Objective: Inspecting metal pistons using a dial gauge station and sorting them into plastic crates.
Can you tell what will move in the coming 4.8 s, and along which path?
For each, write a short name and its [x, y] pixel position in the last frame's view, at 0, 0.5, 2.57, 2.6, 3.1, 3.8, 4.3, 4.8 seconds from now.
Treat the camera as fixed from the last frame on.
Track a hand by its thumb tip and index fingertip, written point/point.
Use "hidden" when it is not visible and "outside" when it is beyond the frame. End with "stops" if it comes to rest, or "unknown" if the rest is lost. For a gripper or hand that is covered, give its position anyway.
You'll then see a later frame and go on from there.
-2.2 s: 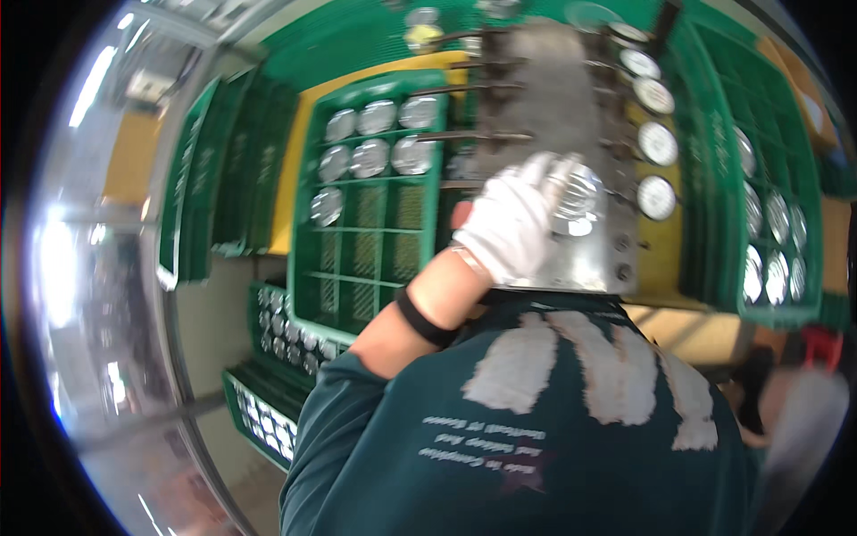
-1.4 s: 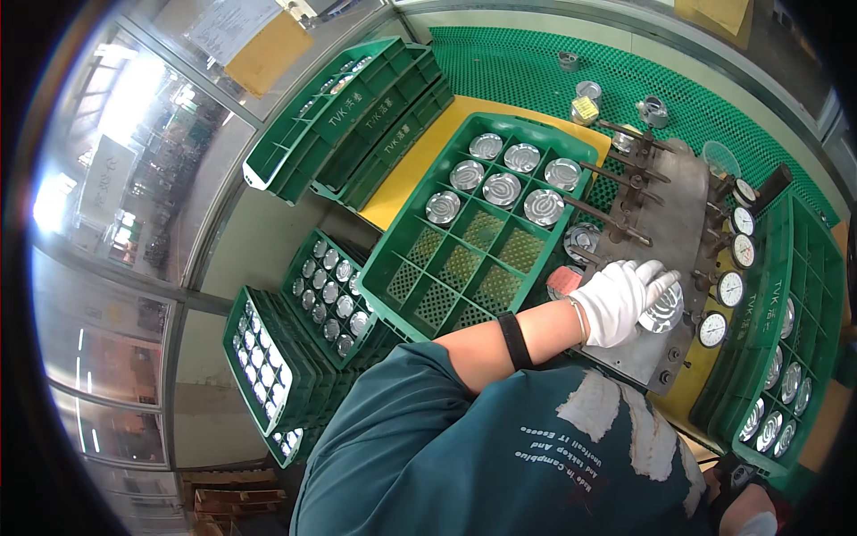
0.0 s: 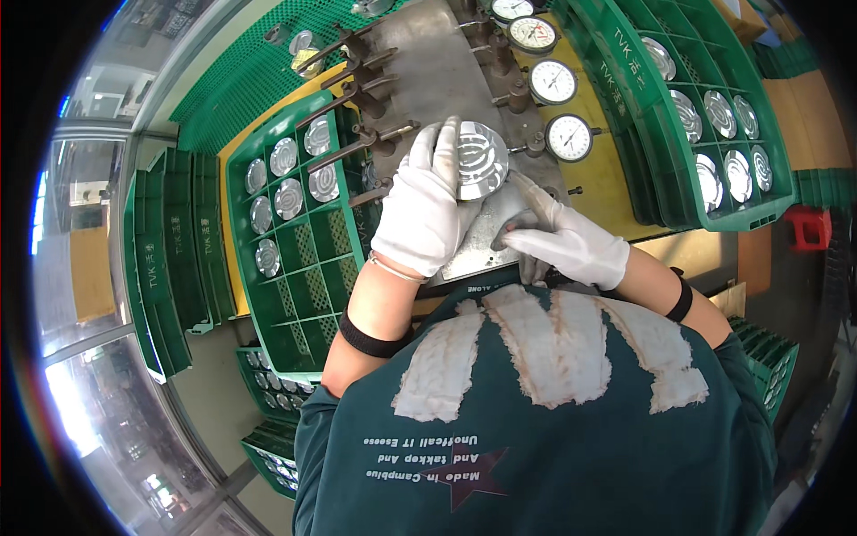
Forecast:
silver metal piston: [475, 159] [469, 157] [695, 61] stops
silver metal piston: [268, 257] [268, 257] [270, 252] [272, 252] [272, 253] [469, 182] [472, 157] [470, 156]
left hand: [474, 195]/[456, 119] [469, 186]/[449, 111] [281, 263]/[256, 225] [280, 259]/[256, 225] [302, 267]/[246, 225] [467, 218]/[451, 136] [474, 188]/[457, 111] [468, 183]/[451, 110]
right hand: [511, 241]/[509, 179] [508, 235]/[512, 170] [712, 154]/[703, 137] [708, 154]/[699, 136] [668, 147]/[652, 123] [534, 240]/[521, 206] [508, 238]/[509, 169] [505, 236]/[509, 170]

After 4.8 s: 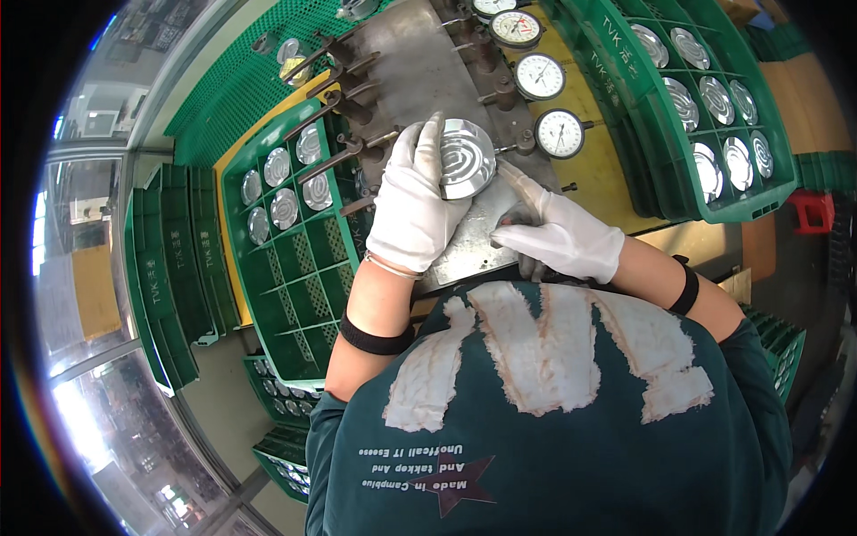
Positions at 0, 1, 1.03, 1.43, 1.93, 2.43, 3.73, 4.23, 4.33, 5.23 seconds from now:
silver metal piston: [462, 158] [738, 36] [735, 36] [719, 49] stops
silver metal piston: [319, 192] [319, 192] [319, 192] [319, 192] [319, 192] [298, 254] [464, 160] [463, 160] [463, 166] [741, 20]
silver metal piston: [309, 146] [309, 146] [309, 146] [309, 146] [309, 146] [309, 146] [309, 146] [309, 146] [309, 146] [308, 202]
green plastic crate with dividers: [295, 255] [302, 250] [301, 252] [295, 266] [280, 287] stops
left hand: [463, 185]/[441, 112] [391, 314]/[349, 289] [390, 312]/[351, 291] [356, 339]/[341, 329] [304, 296]/[286, 268] [310, 265]/[284, 229] [465, 188]/[453, 119] [462, 185]/[448, 119] [471, 196]/[445, 127] [309, 213]/[291, 192]
right hand: [501, 239]/[504, 169] [716, 38]/[733, 22] [711, 39]/[729, 25] [728, 24]/[732, 27] [758, 70]/[744, 59] [723, 138]/[708, 113] [509, 234]/[502, 166] [504, 236]/[501, 165] [502, 241]/[495, 169] [760, 14]/outside

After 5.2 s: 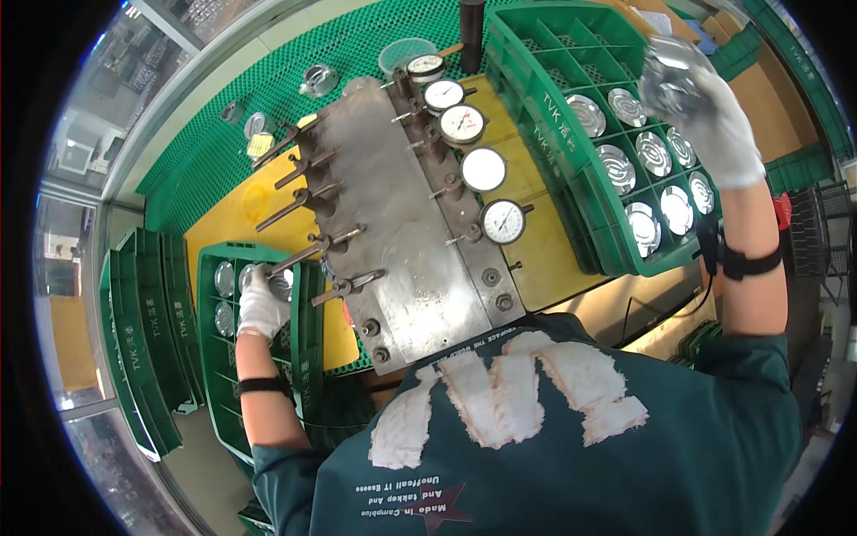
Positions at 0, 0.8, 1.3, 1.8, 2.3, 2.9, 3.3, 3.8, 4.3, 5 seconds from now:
silver metal piston: [674, 80] [559, 72] stops
silver metal piston: [277, 281] [313, 361] [422, 273] [420, 251] [420, 249] [591, 7] [537, 27] [535, 39] stops
silver metal piston: [250, 325] [250, 325] [250, 325] [250, 325] [250, 325] [250, 325] [250, 325] [250, 325] [252, 323] [310, 334]
left hand: [279, 292]/[261, 271] [347, 372]/[308, 313] [424, 301]/[416, 233] [423, 278]/[396, 213] [427, 273]/[395, 212] [338, 348]/[305, 308] [330, 394]/[295, 369] [266, 341]/[243, 316] [258, 338]/[240, 287] [344, 360]/[286, 295]
right hand: [694, 67]/[656, 46] [575, 38]/[582, 40] [505, 287]/[486, 268] [464, 315]/[457, 255] [463, 315]/[458, 252] outside [519, 14]/[535, 19] [624, 38]/[614, 31] [689, 191]/[662, 163] [564, 228]/[530, 203]

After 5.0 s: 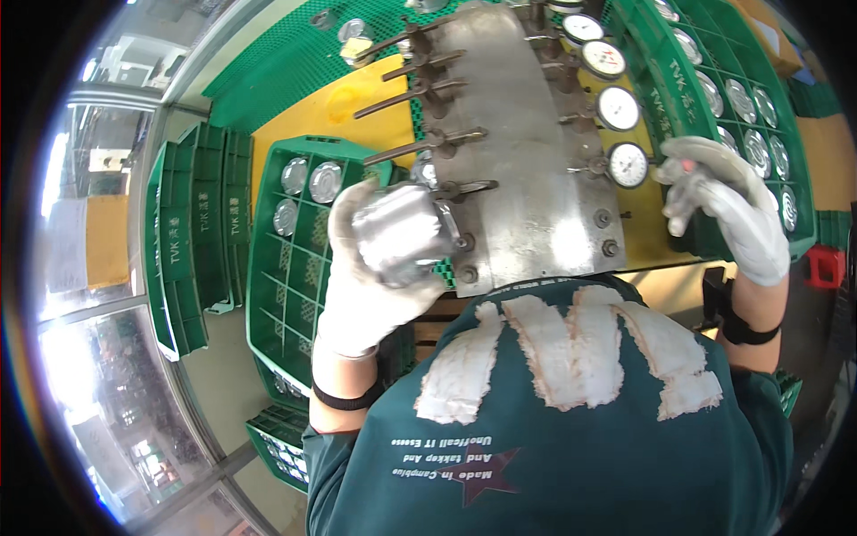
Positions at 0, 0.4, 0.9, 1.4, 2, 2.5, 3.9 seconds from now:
silver metal piston: [403, 232] [546, 204] [539, 173] [538, 172] [582, 255] [749, 226] [701, 19]
silver metal piston: [325, 182] [325, 182] [325, 182] [325, 182] [325, 182] [324, 177] [368, 320]
left hand: [428, 270]/[382, 186] [542, 240]/[539, 161] [532, 199]/[533, 127] [531, 195]/[529, 124] [564, 279]/[578, 181] [326, 192]/[323, 157] [374, 336]/[336, 268]
right hand: [698, 184]/[665, 152] [614, 225]/[593, 206] [566, 251]/[566, 189] [563, 250]/[563, 188] [598, 235]/[562, 209] [798, 219]/[738, 176] outside/[707, 3]

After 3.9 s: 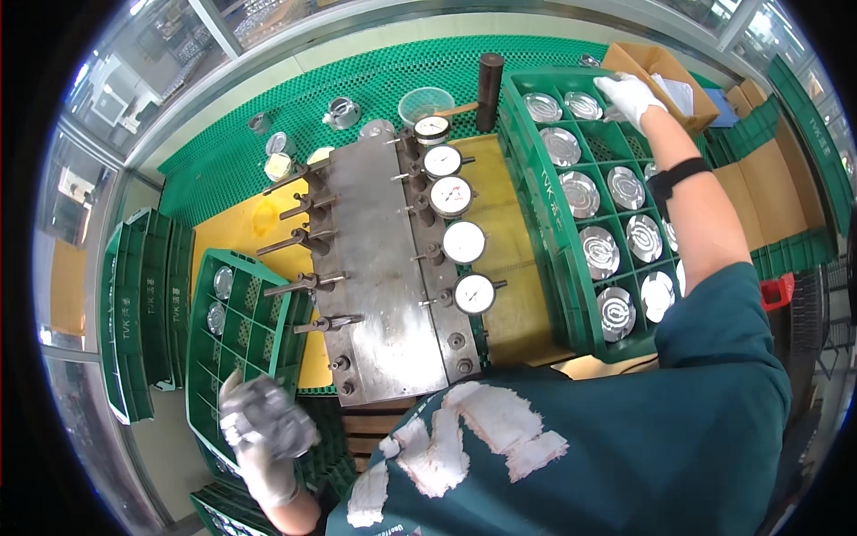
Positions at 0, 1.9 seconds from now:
silver metal piston: [268, 418] [435, 365]
left hand: [267, 431]/[242, 378] [397, 388]/[389, 317]
right hand: [590, 79]/[600, 80] [443, 367]/[411, 349]

